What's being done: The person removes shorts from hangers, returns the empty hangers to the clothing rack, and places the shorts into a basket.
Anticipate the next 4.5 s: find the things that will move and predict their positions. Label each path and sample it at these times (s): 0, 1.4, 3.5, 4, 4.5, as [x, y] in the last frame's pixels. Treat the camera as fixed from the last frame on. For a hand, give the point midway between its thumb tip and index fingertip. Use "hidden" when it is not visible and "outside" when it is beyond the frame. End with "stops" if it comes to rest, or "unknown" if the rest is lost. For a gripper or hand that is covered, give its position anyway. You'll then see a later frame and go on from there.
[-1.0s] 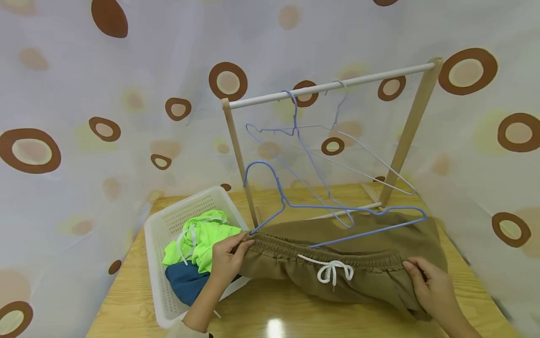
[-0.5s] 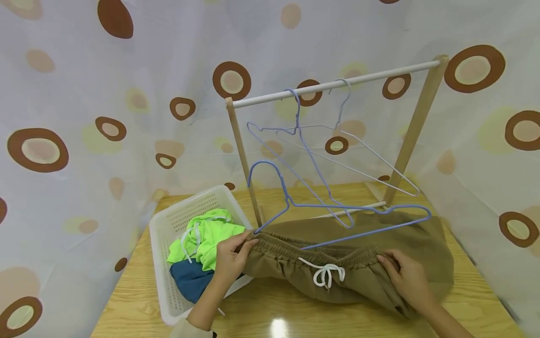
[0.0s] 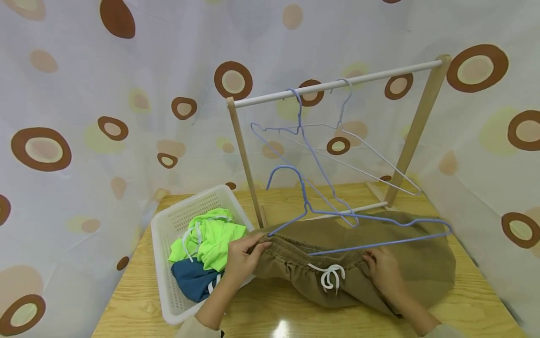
dark blue wire hanger: [333, 228] [349, 243] hidden hidden [455, 152]
left hand: [276, 239] [287, 237] [278, 214] [252, 174] [256, 169]
right hand: [367, 252] [437, 255] unknown

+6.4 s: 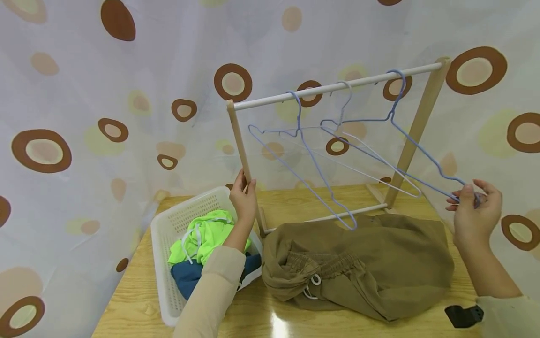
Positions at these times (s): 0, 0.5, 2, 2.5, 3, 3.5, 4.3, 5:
brown drawstring shorts: [358, 266] [358, 266] [355, 264] [354, 264] [352, 263] [349, 261] [348, 264] [346, 268]
left hand: [256, 173] [257, 173] [257, 175] [257, 175] [254, 183] [224, 195] [185, 221] [170, 247]
right hand: [469, 181] [435, 228] [344, 259] [343, 262] [345, 258] [348, 255] [348, 259] [351, 260]

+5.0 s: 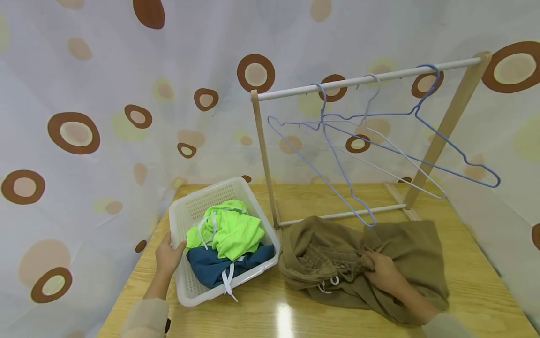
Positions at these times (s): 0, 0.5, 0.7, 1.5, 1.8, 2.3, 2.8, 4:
brown drawstring shorts: [363, 267] [350, 269] [342, 273] [328, 275] [320, 255] [251, 222] [232, 214] [233, 228]
right hand: [366, 259] [365, 255] [364, 251] [333, 237] [324, 211] [264, 194] [229, 212] [230, 246]

